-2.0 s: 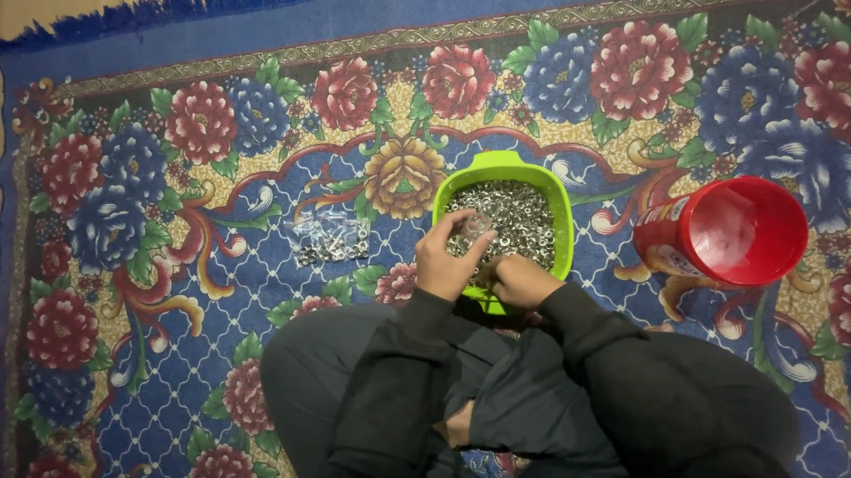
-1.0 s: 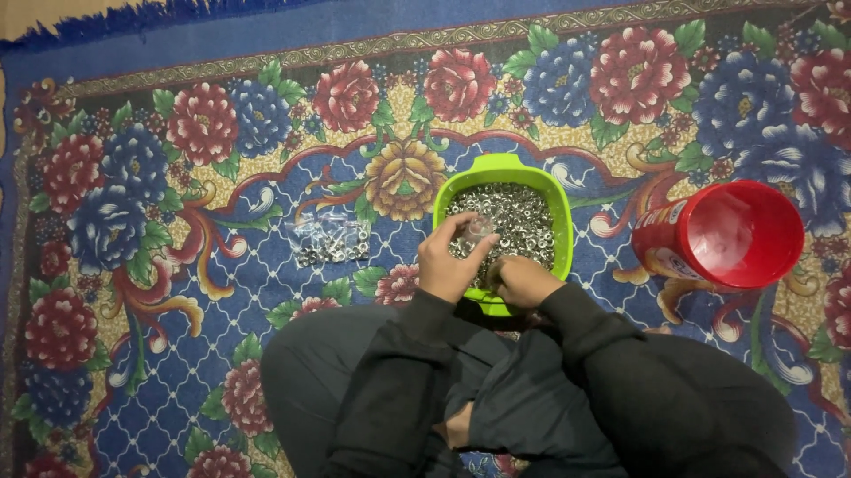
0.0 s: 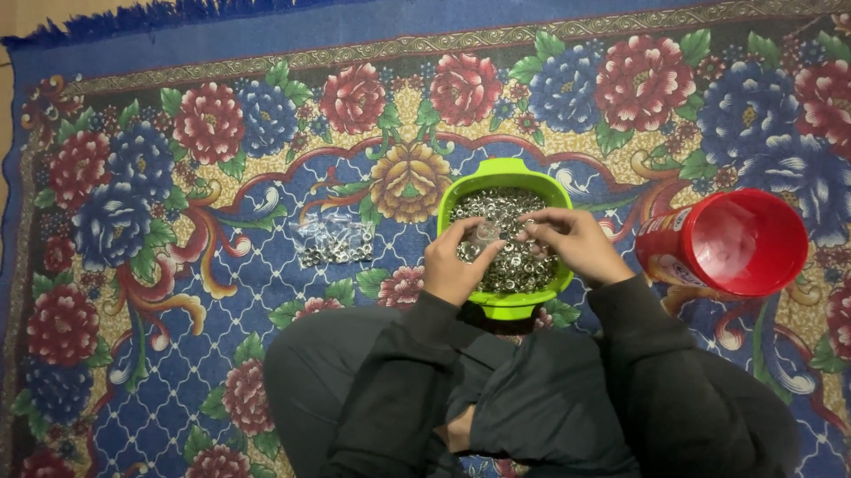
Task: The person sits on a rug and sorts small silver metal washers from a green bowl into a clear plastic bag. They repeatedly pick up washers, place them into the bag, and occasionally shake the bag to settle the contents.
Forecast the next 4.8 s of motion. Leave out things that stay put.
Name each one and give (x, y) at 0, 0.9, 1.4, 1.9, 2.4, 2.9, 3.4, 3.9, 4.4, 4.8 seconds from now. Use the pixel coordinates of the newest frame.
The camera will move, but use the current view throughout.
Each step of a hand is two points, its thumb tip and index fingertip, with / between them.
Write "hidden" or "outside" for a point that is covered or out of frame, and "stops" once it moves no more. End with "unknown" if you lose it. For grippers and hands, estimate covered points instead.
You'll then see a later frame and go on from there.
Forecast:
small clear plastic bag of washers: (483, 236) (484, 235) (487, 235) (494, 241) (516, 231) (509, 229) (509, 233) (513, 230) (506, 247) (509, 247)
left hand: (501, 243)/(482, 223) (499, 242)/(482, 222) (501, 244)/(485, 222) (503, 251)/(495, 225) (500, 244)/(501, 221) (494, 238)/(496, 228) (494, 239)/(492, 228) (489, 230)/(480, 221) (507, 247)/(499, 246) (503, 243)/(497, 250)
right hand: (529, 229)/(522, 219) (522, 229)/(517, 222) (523, 221)/(527, 211) (502, 236)/(503, 214) (533, 219)/(528, 203) (524, 221)/(526, 202) (519, 227)/(520, 211) (524, 231)/(526, 213) (511, 242)/(505, 232) (524, 237)/(512, 228)

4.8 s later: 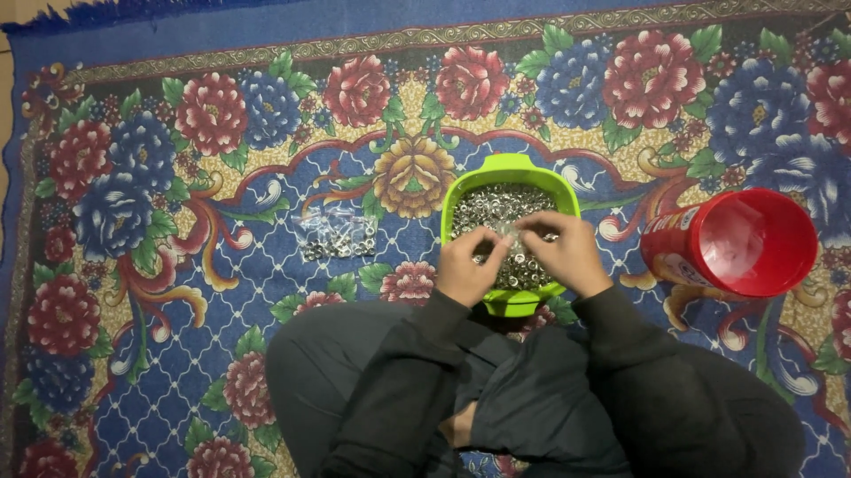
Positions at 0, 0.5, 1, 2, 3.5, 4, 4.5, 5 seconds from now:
small clear plastic bag of washers: (512, 244) (512, 244) (433, 225) hidden (348, 258) stops
left hand: (505, 240)/(499, 248) (505, 238)/(502, 237) (434, 220)/(434, 220) (365, 229)/(365, 226) (372, 206)/(406, 234) (374, 206)/(404, 239) stops
right hand: (527, 235)/(515, 226) (524, 236)/(522, 208) (532, 218)/(528, 201) (527, 227)/(523, 212) (699, 244)/(700, 246) (710, 226)/(730, 234) (738, 238)/(735, 230) (718, 223)/(750, 228)

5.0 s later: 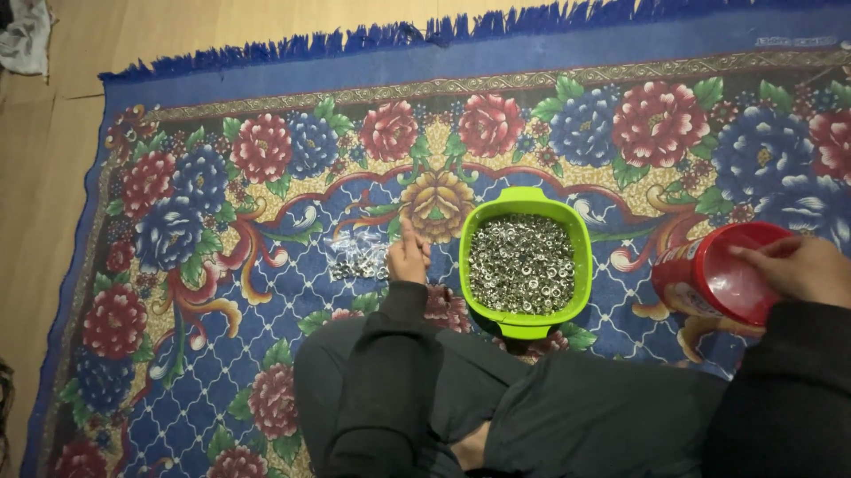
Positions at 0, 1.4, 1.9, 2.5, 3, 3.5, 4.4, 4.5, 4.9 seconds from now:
small clear plastic bag: (733, 270) (515, 261) (520, 264) stops
left hand: (406, 223)/(428, 255) (515, 250)/(513, 247) (524, 255)/(519, 256) (515, 270)/(512, 274) (514, 264)/(510, 273) (526, 277)/(530, 241) (534, 276)/(532, 243) stops
right hand: (731, 253)/(765, 259) (513, 270)/(519, 252) (522, 265)/(519, 256) (535, 266)/(531, 259) (535, 269)/(522, 269) (524, 269)/(524, 259) (533, 268)/(527, 252) stops

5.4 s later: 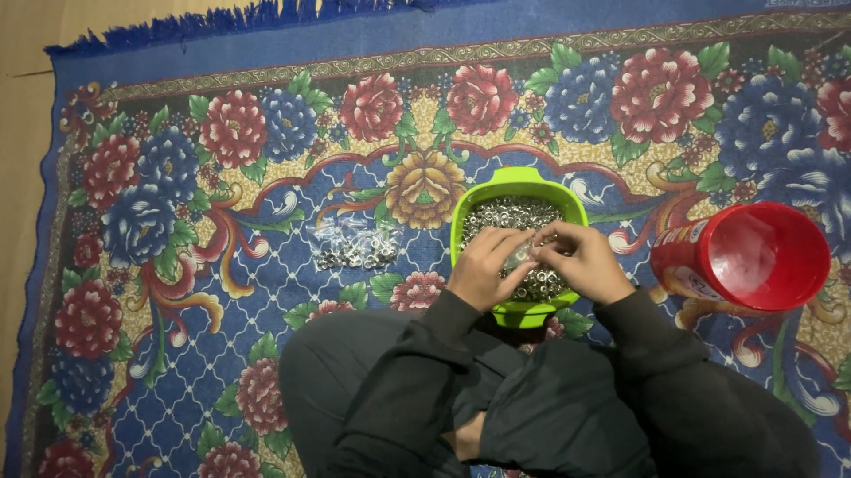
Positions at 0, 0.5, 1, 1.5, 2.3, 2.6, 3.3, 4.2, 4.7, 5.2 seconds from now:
small clear plastic bag: (519, 256) (519, 256) (519, 257) (517, 255) (506, 250) stops
left hand: (535, 260)/(532, 232) (538, 264)/(535, 234) (531, 265)/(533, 233) (534, 262)/(532, 232) (530, 250)/(522, 223) (531, 249)/(524, 225) (527, 246)/(520, 224) (523, 244)/(517, 219) (526, 247)/(517, 223) (523, 252)/(520, 228)
right hand: (535, 253)/(529, 242) (530, 251)/(527, 239) (529, 260)/(527, 241) (537, 255)/(534, 239) (544, 268)/(543, 252) (540, 281)/(538, 262) (539, 263)/(540, 259) (521, 277)/(523, 270) (538, 245)/(536, 240) (527, 239)/(533, 225)

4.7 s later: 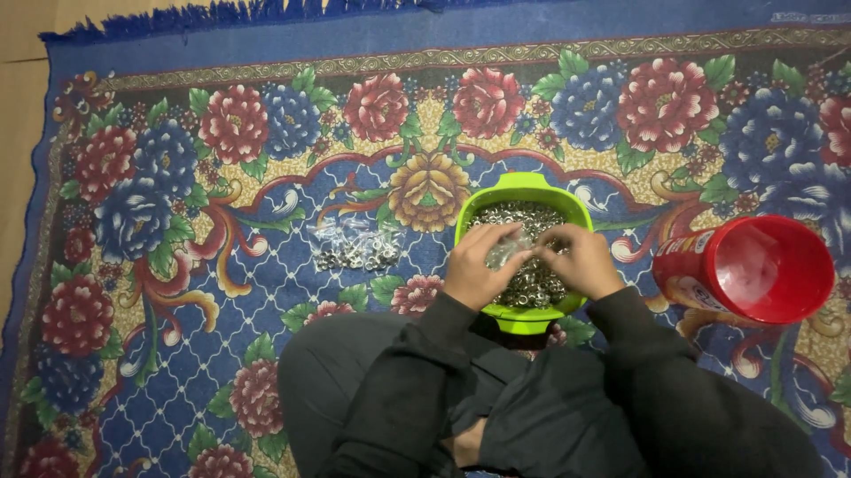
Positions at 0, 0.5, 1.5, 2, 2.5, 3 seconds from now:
left hand: (529, 253)/(521, 228) (526, 257)/(524, 233) (518, 241)/(505, 219) (521, 245)/(510, 223) (533, 260)/(530, 237) (534, 261)/(531, 236)
right hand: (540, 250)/(538, 245) (532, 244)/(538, 231) (505, 282)/(510, 272) (536, 243)/(536, 234) (555, 246)/(556, 234) (565, 236)/(562, 226)

